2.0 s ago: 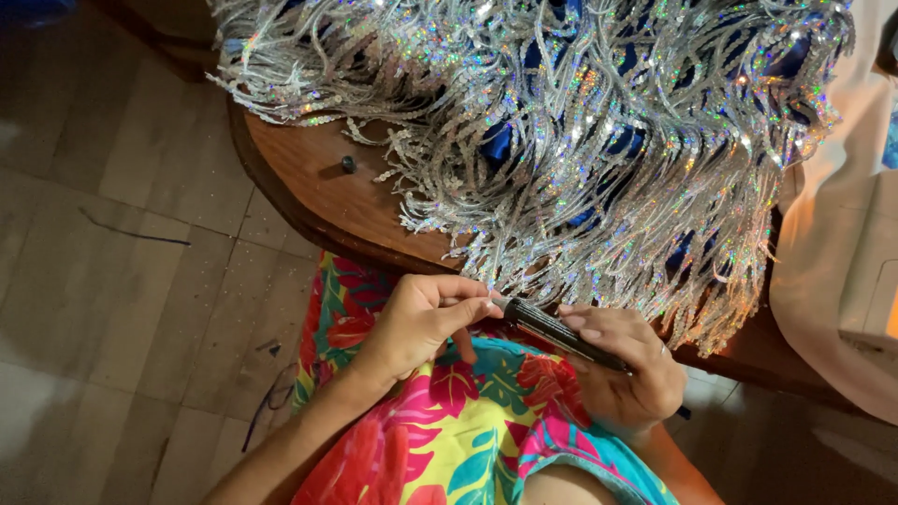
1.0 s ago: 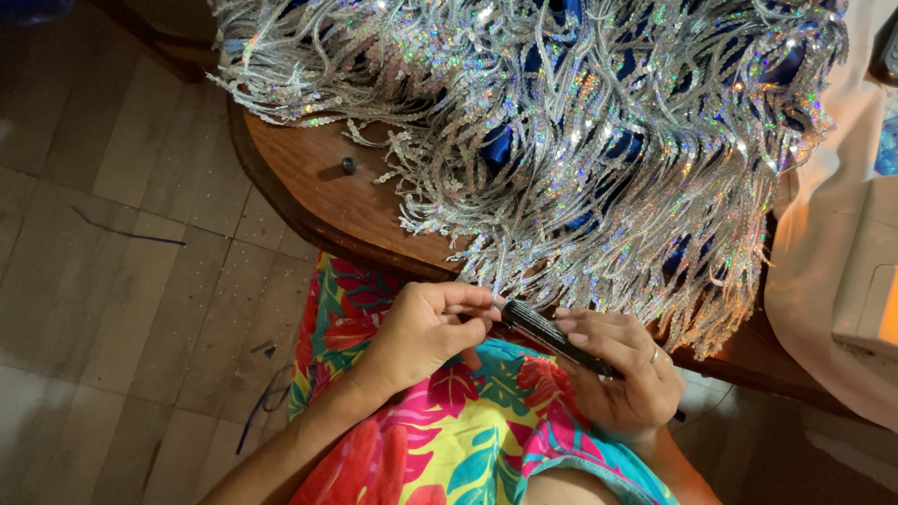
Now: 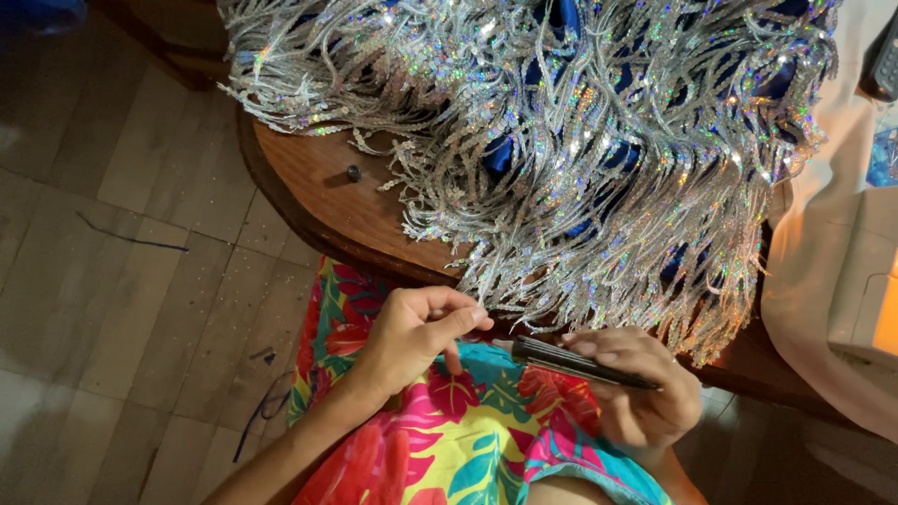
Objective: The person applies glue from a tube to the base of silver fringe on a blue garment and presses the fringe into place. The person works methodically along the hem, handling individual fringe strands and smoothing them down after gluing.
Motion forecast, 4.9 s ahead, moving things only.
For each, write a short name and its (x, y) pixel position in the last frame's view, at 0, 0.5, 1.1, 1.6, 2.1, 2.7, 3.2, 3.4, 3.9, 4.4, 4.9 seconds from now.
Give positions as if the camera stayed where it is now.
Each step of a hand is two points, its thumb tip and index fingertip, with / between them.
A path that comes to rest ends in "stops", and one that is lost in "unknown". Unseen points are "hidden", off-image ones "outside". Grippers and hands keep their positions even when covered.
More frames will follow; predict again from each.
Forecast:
black glue tube with red and white label: (572, 363) (585, 364) (629, 360) (631, 358) (639, 360) (653, 362) (664, 371) (657, 365) (575, 337) (556, 332) (553, 335)
left hand: (479, 310)/(486, 322) (441, 318)/(451, 334) (235, 274)/(244, 284) (259, 296)/(272, 288) (309, 282)/(319, 313) (346, 395)/(336, 379) (460, 325)/(463, 321) (494, 319)/(469, 309) (485, 321)/(487, 319) (487, 321)/(489, 321) (485, 335)/(492, 318)
right hand: (602, 386)/(602, 359) (621, 381)/(620, 359) (665, 385)/(666, 354) (671, 387)/(668, 353) (677, 384)/(673, 352) (693, 391)/(687, 358) (702, 401)/(701, 367) (698, 393)/(693, 360) (600, 351)/(600, 338) (574, 344)/(577, 329) (568, 347)/(574, 334)

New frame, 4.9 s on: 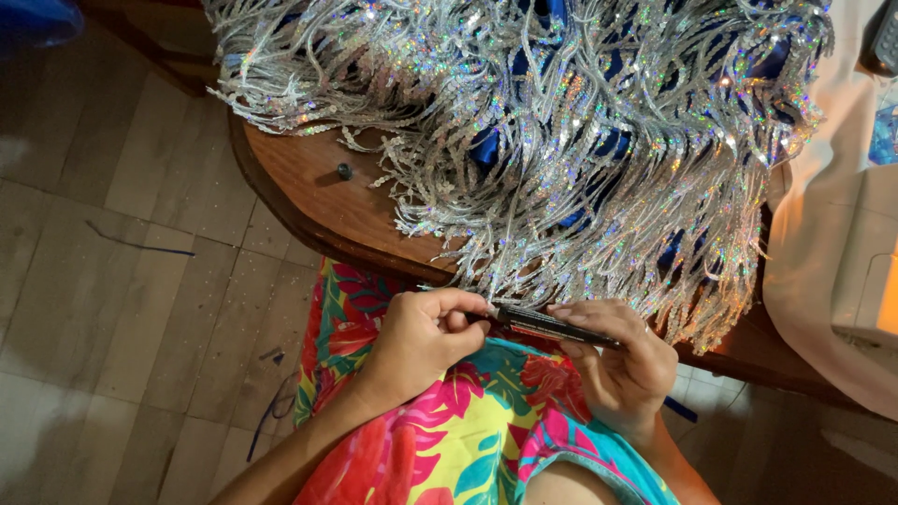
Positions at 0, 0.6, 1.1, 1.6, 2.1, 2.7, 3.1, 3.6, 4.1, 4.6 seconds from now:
black glue tube with red and white label: (551, 325) (545, 340) (532, 300) (509, 282) (538, 319) (615, 272) (480, 281) (424, 308) (612, 291) (621, 293)
left hand: (485, 328)/(491, 311) (489, 307)/(487, 323) (465, 320)/(469, 316) (451, 330)/(457, 325) (396, 261)/(402, 247) (387, 257)/(384, 245) (373, 357)/(400, 327) (406, 409)/(429, 332) (391, 182)/(394, 164) (405, 170)/(396, 177)
right hand: (567, 337)/(573, 323) (565, 354)/(564, 340) (572, 287)/(549, 273) (542, 268)/(524, 261) (564, 296)/(537, 307) (644, 286)/(619, 257) (498, 303)/(495, 281) (428, 338)/(427, 297) (560, 325)/(565, 304) (568, 330)/(584, 309)

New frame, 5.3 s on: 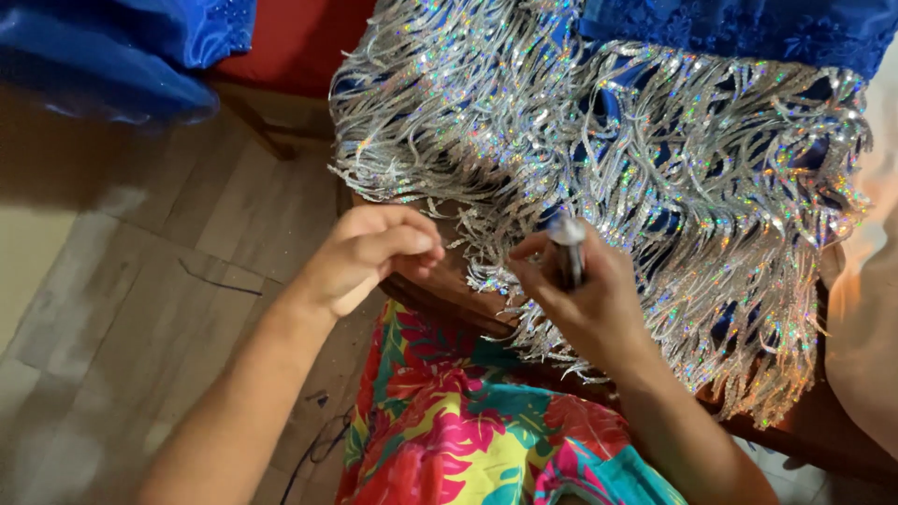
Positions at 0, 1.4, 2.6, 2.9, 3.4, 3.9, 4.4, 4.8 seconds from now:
black glue tube with red and white label: (568, 250) (520, 255) (515, 254) (517, 258) (517, 261) (542, 252) (540, 258) (528, 271)
left hand: (428, 236)/(442, 236) (466, 259)/(483, 243) (469, 268)/(454, 269) (464, 267)/(455, 274) (462, 264)/(458, 271) (363, 242)/(370, 245) (281, 251)/(299, 285) (318, 240)/(334, 260)
right hand: (512, 272)/(521, 258) (482, 272)/(494, 244) (482, 267)/(489, 249) (481, 269)/(487, 254) (478, 270)/(482, 256) (495, 266)/(520, 259) (494, 273)/(524, 269) (487, 296)/(500, 273)

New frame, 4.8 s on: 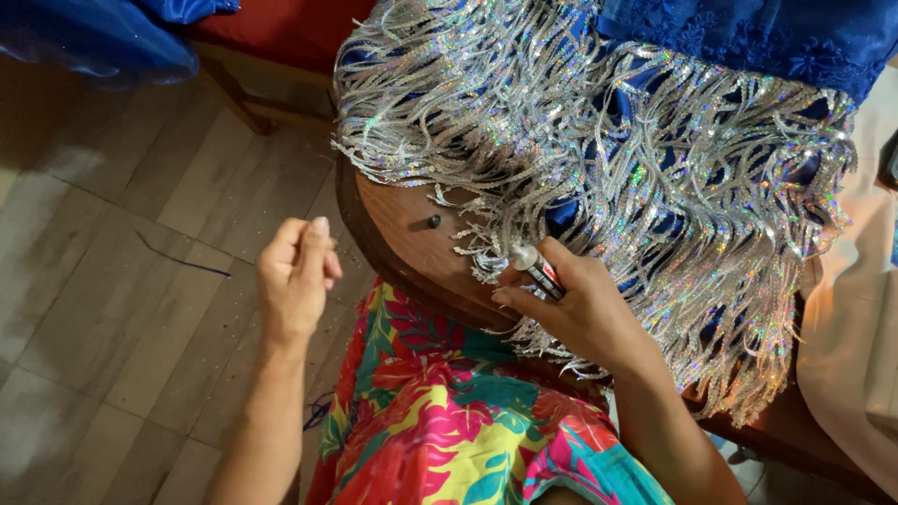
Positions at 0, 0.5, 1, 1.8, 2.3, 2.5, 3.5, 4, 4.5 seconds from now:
black glue tube with red and white label: (539, 272) (526, 280) (528, 284) (535, 325) (588, 402) (592, 412) (563, 426) (581, 426) (586, 425)
left hand: (318, 226)/(334, 249) (406, 249)/(432, 239) (408, 264)/(410, 260) (388, 274)/(383, 271) (343, 252)/(342, 309) (346, 271)/(331, 300) (366, 306)/(346, 301) unknown
right hand: (497, 296)/(510, 273) (507, 298)/(519, 272) (509, 305)/(518, 276) (512, 351)/(497, 303) (578, 432)/(548, 393) (581, 443)/(550, 409) (563, 456)/(532, 429) (596, 451)/(544, 424) (591, 456)/(550, 424)

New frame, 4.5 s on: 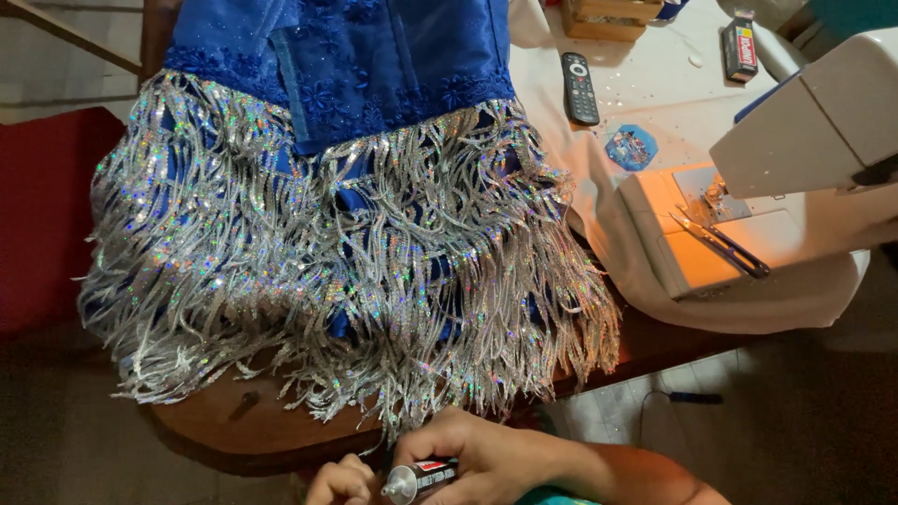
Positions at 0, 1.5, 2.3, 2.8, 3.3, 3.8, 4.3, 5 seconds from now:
black glue tube with red and white label: (424, 476) (412, 494) (457, 439) (587, 365) (623, 356) (604, 358) (513, 301) (515, 286)
left hand: (365, 499)/(362, 504) outside (344, 462)/(311, 466) outside (307, 421)/(295, 403) outside (459, 378)/(438, 388) (472, 335)/(477, 283)
right hand: outside/(407, 492) outside (449, 484)/(440, 464) (561, 399)/(560, 391) (597, 378)/(598, 379) (573, 380)/(579, 379) (495, 314)/(499, 300) (502, 298)/(504, 281)

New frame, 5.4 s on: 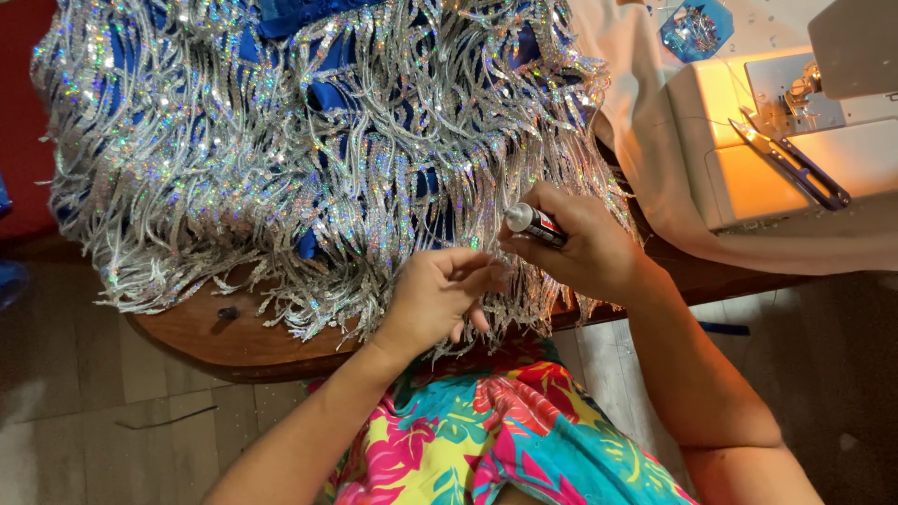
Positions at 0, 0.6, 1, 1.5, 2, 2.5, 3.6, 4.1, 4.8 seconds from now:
black glue tube with red and white label: (536, 224) (599, 318) (603, 309) (601, 301) (576, 295) (576, 297) (571, 313) (571, 319) (566, 332)
left hand: (503, 274)/(506, 269) (519, 283)/(532, 295) (514, 284)/(530, 298) stops
right hand: (509, 242)/(515, 221) (583, 337)/(581, 292) (628, 333)/(629, 291) (643, 319)/(639, 293) (612, 312)/(612, 290) (611, 311)/(613, 295) (596, 331)/(603, 312) (593, 336)/(602, 321) (591, 345)/(598, 329)

